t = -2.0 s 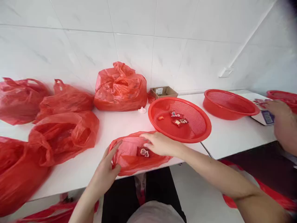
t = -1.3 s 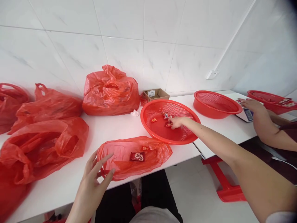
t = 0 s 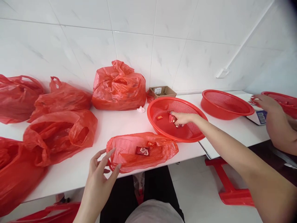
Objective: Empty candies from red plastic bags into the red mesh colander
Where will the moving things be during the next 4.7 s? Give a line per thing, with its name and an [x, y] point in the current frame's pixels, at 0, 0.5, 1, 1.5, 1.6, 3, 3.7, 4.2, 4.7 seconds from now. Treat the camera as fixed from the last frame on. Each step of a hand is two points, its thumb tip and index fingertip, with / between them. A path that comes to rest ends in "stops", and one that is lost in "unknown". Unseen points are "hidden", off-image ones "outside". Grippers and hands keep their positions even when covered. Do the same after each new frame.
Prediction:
red plastic bag: [141, 152] [143, 155] [137, 154] [141, 152] [141, 152] [139, 151] [126, 159] [120, 156] [127, 147]
bunch of dark red wrapped candies: [173, 119] [137, 143] [136, 146] [136, 146] [136, 146] [136, 146] [136, 146] hidden hidden
red and white wrapped candies: [174, 114] [174, 114] [174, 114] [171, 113] [170, 112] [118, 151] [118, 151] hidden hidden
left hand: [119, 163]/[114, 150] [120, 164]/[117, 147] [118, 160]/[115, 143] [117, 158]/[112, 143] [116, 158]/[112, 143] [112, 155]/[101, 139] [88, 153]/[85, 153] [49, 142]/[74, 131] [127, 117]/[129, 122]
right hand: [176, 127]/[170, 120] [135, 151]/[137, 143] [145, 150]/[137, 140] [168, 116]/[168, 115] [169, 116]/[168, 114] [158, 115]/[158, 116] [163, 139]/[160, 142] [159, 103]/[161, 101] [113, 117]/[112, 109]

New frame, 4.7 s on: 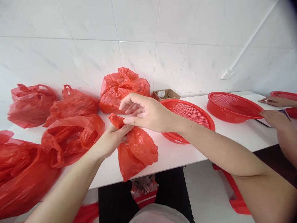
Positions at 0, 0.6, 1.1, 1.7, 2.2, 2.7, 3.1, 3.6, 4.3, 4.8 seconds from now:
red plastic bag: [135, 150] [133, 149] [131, 156] [130, 153] [127, 149] [133, 152] [135, 154] [131, 154] stops
left hand: [135, 122]/[137, 126] [133, 140]/[135, 142] [123, 139]/[129, 131] [110, 155]/[115, 150] [118, 148]/[121, 147] [120, 154]/[125, 151] [123, 156]/[128, 153] [118, 167]/[128, 167] [129, 142]/[131, 151] [117, 141]/[125, 141]
right hand: [124, 123]/[124, 115] [135, 121]/[128, 121] [133, 136]/[128, 131] [140, 114]/[143, 120] [131, 132]/[130, 135] [141, 135]/[140, 137] [139, 136]/[140, 139] [138, 123]/[143, 130] [116, 138]/[123, 120] [131, 151]/[130, 141]

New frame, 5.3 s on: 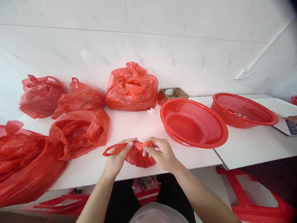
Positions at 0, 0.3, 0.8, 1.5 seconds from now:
red plastic bag: [139, 155] [137, 153] [134, 157] [134, 172]
left hand: [132, 143]/[135, 139] [134, 148]/[132, 148] [130, 149]/[130, 143] [135, 152]/[137, 150]
right hand: [144, 145]/[144, 151] [144, 162]/[144, 157] [134, 152]/[136, 147] [138, 154]/[141, 153]

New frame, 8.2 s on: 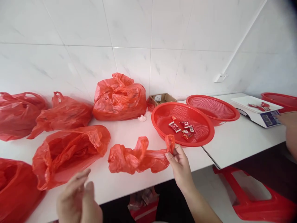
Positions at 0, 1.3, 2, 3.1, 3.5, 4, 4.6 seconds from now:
red plastic bag: [141, 159] [144, 170] [153, 169] [150, 169] [150, 169] [149, 169] [141, 169]
red candy packet with white ends: [174, 127] [174, 127] [172, 127] [153, 161] stops
dark red candy with white label: [186, 125] [186, 125] [186, 125] [186, 125] [188, 121] [184, 119] [135, 157]
left hand: [99, 179]/[98, 177] [120, 178]/[123, 175] [130, 171]/[128, 154] [125, 166]/[121, 152] [126, 167]/[120, 153] [125, 167]/[120, 153] [123, 170]/[115, 152]
right hand: [165, 152]/[165, 149] [173, 180]/[158, 164] [176, 132]/[171, 128] [188, 130]/[181, 118] [190, 127]/[184, 124] [180, 125]/[181, 123] [145, 152]/[143, 152]

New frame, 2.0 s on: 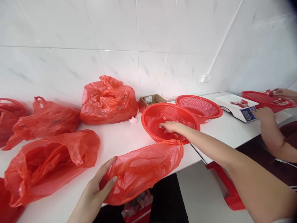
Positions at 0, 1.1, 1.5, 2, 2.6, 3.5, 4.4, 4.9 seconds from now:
red plastic bag: [142, 170] [138, 171] [138, 170] [138, 170] [129, 171] [125, 169] [126, 167] [128, 166]
red candy packet with white ends: [162, 127] [143, 162] stops
dark red candy with white label: [174, 123] [174, 123] [176, 121] [172, 119] [122, 163] stops
left hand: [117, 174]/[116, 157] [112, 169]/[109, 156] [112, 170]/[108, 157] [112, 171]/[108, 157] [109, 174]/[102, 157] [107, 175]/[98, 160] [108, 173]/[98, 158] [108, 172]/[99, 158]
right hand: [165, 132]/[161, 128] [177, 129]/[170, 118] [179, 126]/[174, 124] [169, 124]/[170, 123] [134, 153]/[132, 154] [145, 135]/[139, 131] [173, 135]/[171, 134] [166, 125]/[166, 123]

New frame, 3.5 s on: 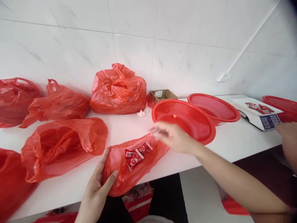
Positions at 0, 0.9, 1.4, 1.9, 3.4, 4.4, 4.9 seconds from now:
red plastic bag: [134, 162] [134, 161] [136, 160] hidden [134, 173] [134, 162] [134, 163]
right hand: [158, 131]/[152, 126] [183, 134]/[180, 132] [175, 123]/[176, 121] [176, 119]/[175, 116] [148, 174]/[147, 177] [137, 148]/[135, 141] [165, 141]/[161, 135]

